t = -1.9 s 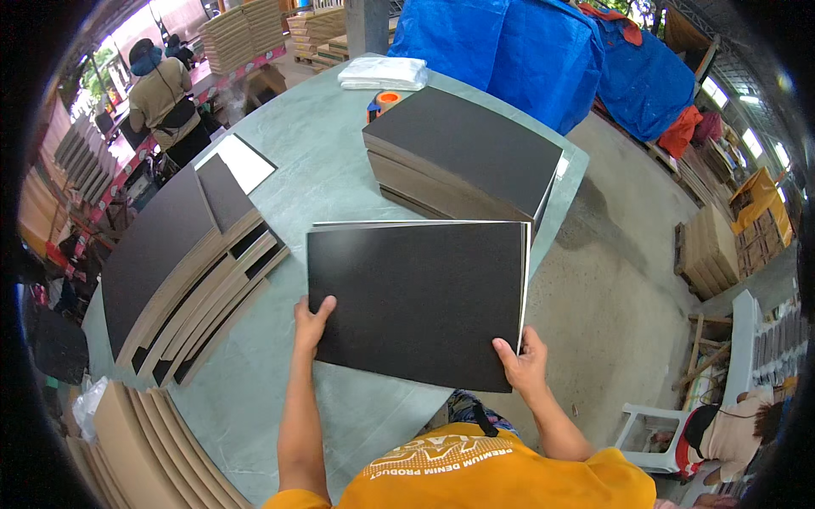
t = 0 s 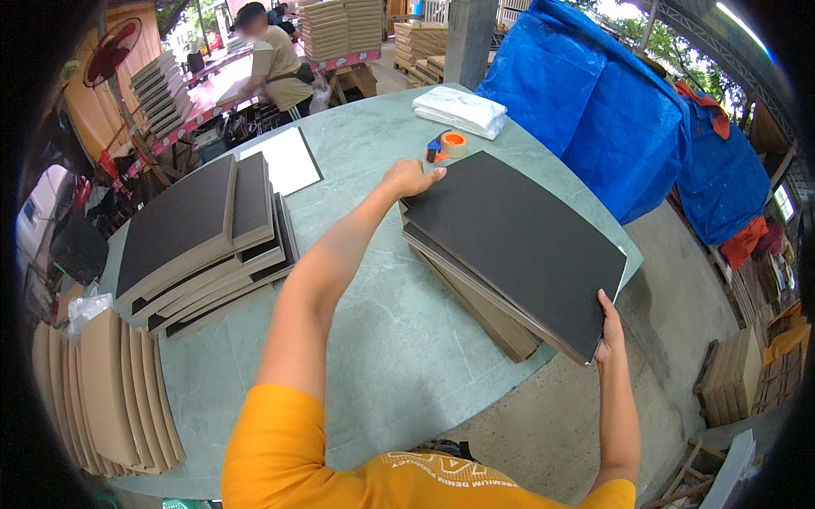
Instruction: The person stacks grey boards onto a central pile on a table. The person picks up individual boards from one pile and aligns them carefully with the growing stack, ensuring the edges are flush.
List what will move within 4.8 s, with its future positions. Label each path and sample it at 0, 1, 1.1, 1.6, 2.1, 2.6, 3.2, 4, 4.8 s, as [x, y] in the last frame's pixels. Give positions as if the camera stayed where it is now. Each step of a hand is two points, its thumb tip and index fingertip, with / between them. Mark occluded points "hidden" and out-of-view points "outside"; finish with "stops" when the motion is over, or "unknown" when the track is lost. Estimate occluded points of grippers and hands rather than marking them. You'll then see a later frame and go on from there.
bundle of black-faced grey boards: [512, 252] [453, 341] [436, 351] [389, 411] [371, 436] [391, 431] [371, 443] [330, 426] [313, 424]
left hand: [446, 173]/[415, 177] [348, 362]/[342, 307] [333, 375]/[328, 323] [251, 369]/[277, 342] [250, 388]/[275, 351] [236, 366]/[262, 362] [243, 374]/[267, 369] [270, 411]/[240, 387] [272, 414]/[239, 391]
right hand: [602, 291]/[588, 296] [553, 402]/[571, 372] [525, 421]/[552, 389] [511, 460]/[535, 404] [530, 459]/[568, 396] [519, 447]/[524, 424] [410, 469]/[404, 423] [259, 405]/[239, 372] [256, 406]/[245, 388]

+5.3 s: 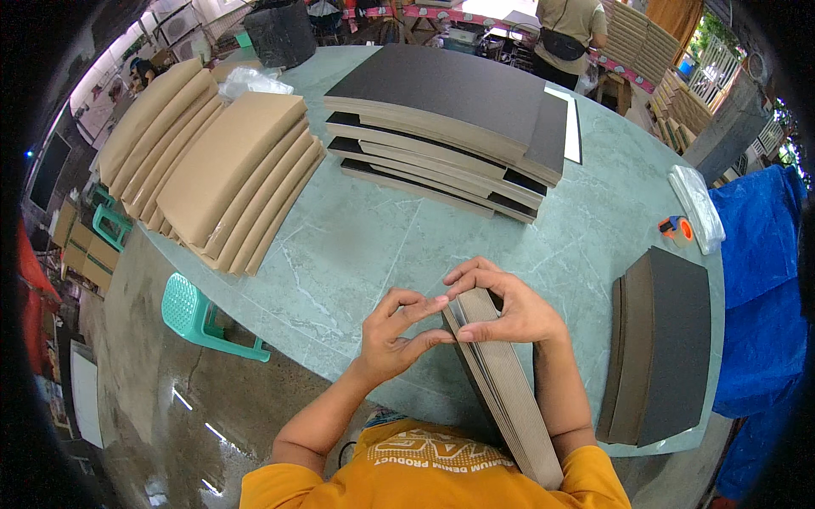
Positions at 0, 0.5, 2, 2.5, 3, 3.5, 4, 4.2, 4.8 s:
bundle of black-faced grey boards: [499, 387] [498, 385] [504, 382] [510, 377] [509, 379] [509, 387] [510, 383] [519, 381] [517, 377]
left hand: [448, 338]/[443, 298] [452, 341]/[439, 296] [444, 328]/[445, 283] [456, 322]/[462, 280] [454, 320]/[457, 275] [458, 324]/[465, 280] [466, 320]/[468, 279] [473, 320]/[477, 284] [489, 324]/[477, 273]
right hand: [459, 338]/[453, 295] [462, 334]/[449, 293] [472, 320]/[463, 292] [478, 307]/[474, 285] [476, 303]/[473, 287] [478, 293]/[475, 285] [484, 306]/[475, 285] [493, 307]/[480, 282] [501, 292]/[485, 279]

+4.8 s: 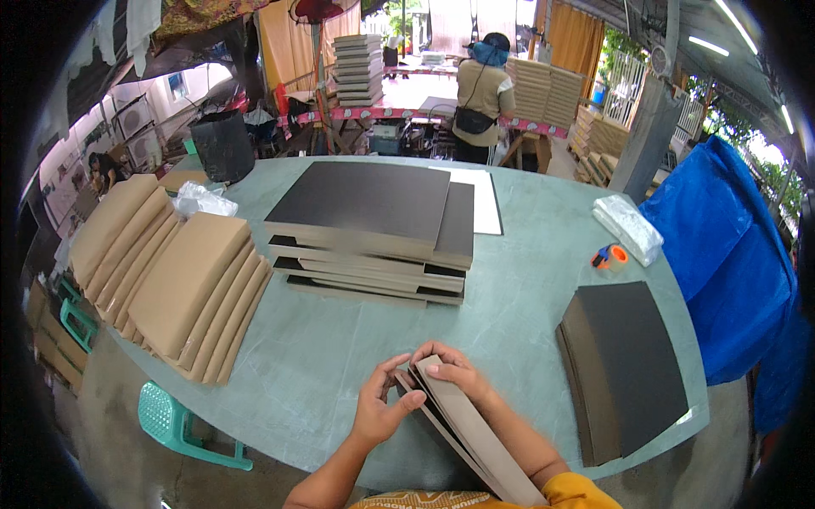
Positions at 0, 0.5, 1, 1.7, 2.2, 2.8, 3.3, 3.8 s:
bundle of black-faced grey boards: [463, 433] [466, 430] [460, 427] [454, 430] [447, 430] [444, 423] [441, 424] [449, 433]
left hand: [425, 396]/[407, 358] [430, 391]/[416, 358] [420, 394]/[414, 366] [433, 388]/[411, 353] [435, 406]/[419, 359] [439, 401]/[423, 351] [436, 402]/[422, 356] [424, 415]/[404, 372]
right hand: [430, 368]/[416, 361] [441, 366]/[428, 356] [440, 371]/[424, 361] [450, 366]/[435, 357] [442, 364]/[432, 349] [443, 359]/[436, 346] [440, 361]/[433, 348] [427, 372]/[407, 362]

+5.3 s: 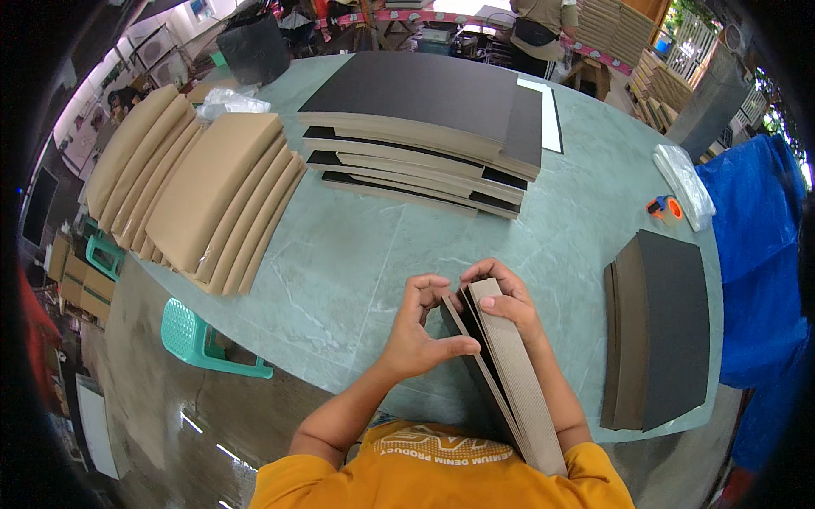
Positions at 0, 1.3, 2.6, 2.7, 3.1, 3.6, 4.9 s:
left hand: [477, 352]/[445, 280] [459, 325]/[463, 282] [463, 325]/[458, 275] [465, 327]/[459, 275] [455, 322]/[440, 273] [349, 351]/[350, 302] [436, 329]/[440, 289]
right hand: [488, 302]/[467, 278] [486, 298]/[470, 282] [494, 295]/[472, 282] [494, 295]/[472, 282] [471, 318]/[455, 290] stops

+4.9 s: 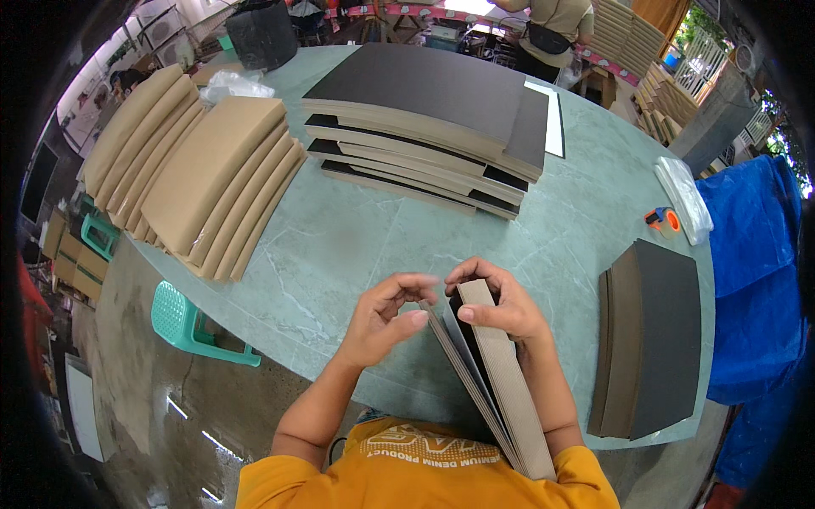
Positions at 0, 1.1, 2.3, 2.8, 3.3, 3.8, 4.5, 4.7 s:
left hand: [430, 326]/[435, 285] [437, 329]/[445, 283] [442, 318]/[446, 287] [438, 319]/[443, 279] [443, 319]/[454, 283] [445, 317]/[456, 280] [440, 310]/[443, 280] [451, 312]/[457, 283]

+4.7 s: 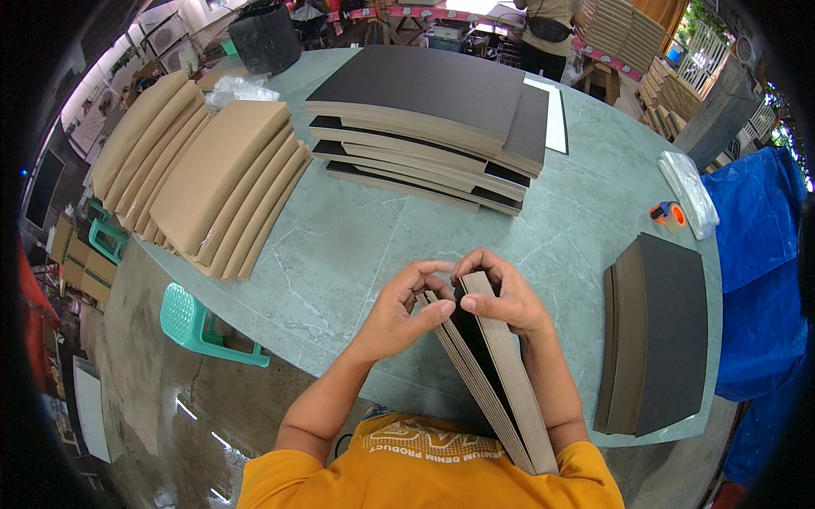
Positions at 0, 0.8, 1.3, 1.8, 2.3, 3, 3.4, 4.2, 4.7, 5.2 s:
bundle of black-faced grey boards: [494, 373] [494, 373] [495, 374] [495, 372] [495, 372] [494, 374] [492, 376] [491, 377] [499, 381] [511, 396]
thin set of black-faced grey boards: hidden hidden hidden hidden hidden hidden hidden [527, 357] [579, 356] [588, 359]
left hand: [450, 305]/[457, 276] [448, 304]/[455, 267] [445, 301]/[449, 260] [454, 308]/[465, 272] [455, 308]/[464, 276] [451, 307]/[454, 272] [460, 308]/[469, 265] [458, 309]/[459, 262] [469, 308]/[477, 270] [457, 342]/[484, 294]
right hand: [467, 306]/[461, 276] [476, 299]/[467, 276] [475, 299]/[469, 271] [475, 299]/[472, 273] [478, 296]/[470, 273] [479, 297]/[469, 272] [468, 304]/[465, 269] [492, 289]/[482, 277] [617, 263]/[615, 223] outside/[556, 494]

